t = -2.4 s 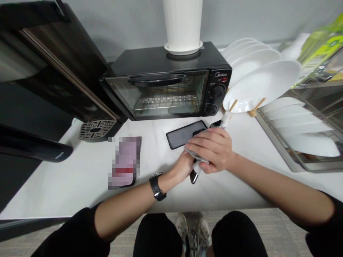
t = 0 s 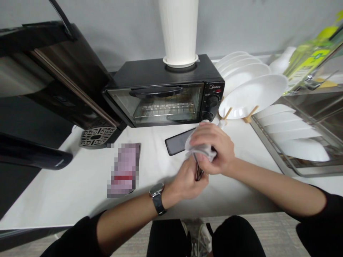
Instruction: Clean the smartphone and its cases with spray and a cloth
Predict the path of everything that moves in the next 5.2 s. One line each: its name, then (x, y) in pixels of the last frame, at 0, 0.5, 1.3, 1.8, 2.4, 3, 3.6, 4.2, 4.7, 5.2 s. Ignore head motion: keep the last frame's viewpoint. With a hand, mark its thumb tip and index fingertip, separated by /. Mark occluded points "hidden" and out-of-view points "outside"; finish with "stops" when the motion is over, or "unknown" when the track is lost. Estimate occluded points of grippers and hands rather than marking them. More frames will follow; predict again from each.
black-screened smartphone: (199, 166) (195, 158) (199, 165) (197, 167) (201, 170) (199, 167) (190, 167) (224, 172) (228, 176) (228, 176)
light grey cleaning cloth: (199, 148) (189, 138) (196, 149) (190, 143) (198, 144) (195, 153) (193, 148) (227, 156) (228, 157) (211, 165)
left hand: (204, 172)/(203, 171) (202, 165)/(204, 160) (211, 171)/(211, 179) (206, 175)/(216, 164) (208, 180)/(222, 171) (208, 190)/(220, 175) (203, 191)/(215, 174) (214, 177)/(215, 152) (208, 171)/(209, 147) (203, 172)/(212, 150)
right hand: (194, 154)/(190, 149) (186, 141)/(185, 133) (187, 146)/(190, 148) (195, 136)/(191, 138) (192, 153)/(204, 152) (196, 164)/(202, 157) (196, 157)/(191, 152) (236, 159)/(228, 160) (204, 179)/(215, 153) (192, 189)/(203, 161)

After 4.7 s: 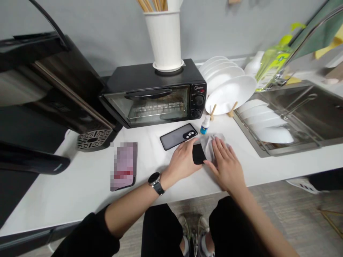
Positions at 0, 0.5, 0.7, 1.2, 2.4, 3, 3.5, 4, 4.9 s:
light grey cleaning cloth: (213, 146) (200, 154) (211, 152) (205, 153) (214, 151) (194, 131) (179, 150) (181, 148) (177, 154)
translucent black-rimmed phone case: (178, 136) (178, 136) (178, 136) (178, 136) (182, 136) (185, 146) (185, 138) (185, 139) (182, 138)
left hand: (198, 160)/(198, 140) (194, 162)/(200, 142) (200, 165)/(199, 143) (194, 164)/(199, 144) (187, 142)/(180, 127) (179, 135)/(193, 135) (176, 134)/(196, 137) (177, 136)/(194, 136) (174, 135)/(189, 132)
right hand: (195, 166)/(203, 144) (185, 176)/(193, 152) (198, 166)/(207, 145) (189, 171)/(200, 149) (218, 156)/(213, 145) (180, 158)/(185, 131) (177, 196)/(173, 154) (176, 200)/(175, 151) (168, 189)/(174, 143)

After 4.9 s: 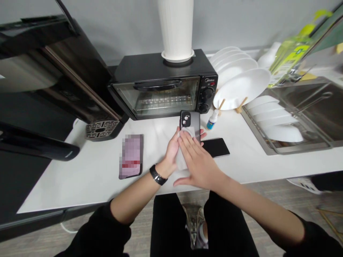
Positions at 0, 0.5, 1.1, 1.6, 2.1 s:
light grey cleaning cloth: (185, 146) (187, 142) (189, 143) (183, 139) (191, 122)
right hand: (175, 179)/(182, 136) (172, 174)/(186, 134) (174, 173)/(183, 135) (170, 170)/(178, 133) (196, 123)/(186, 109)

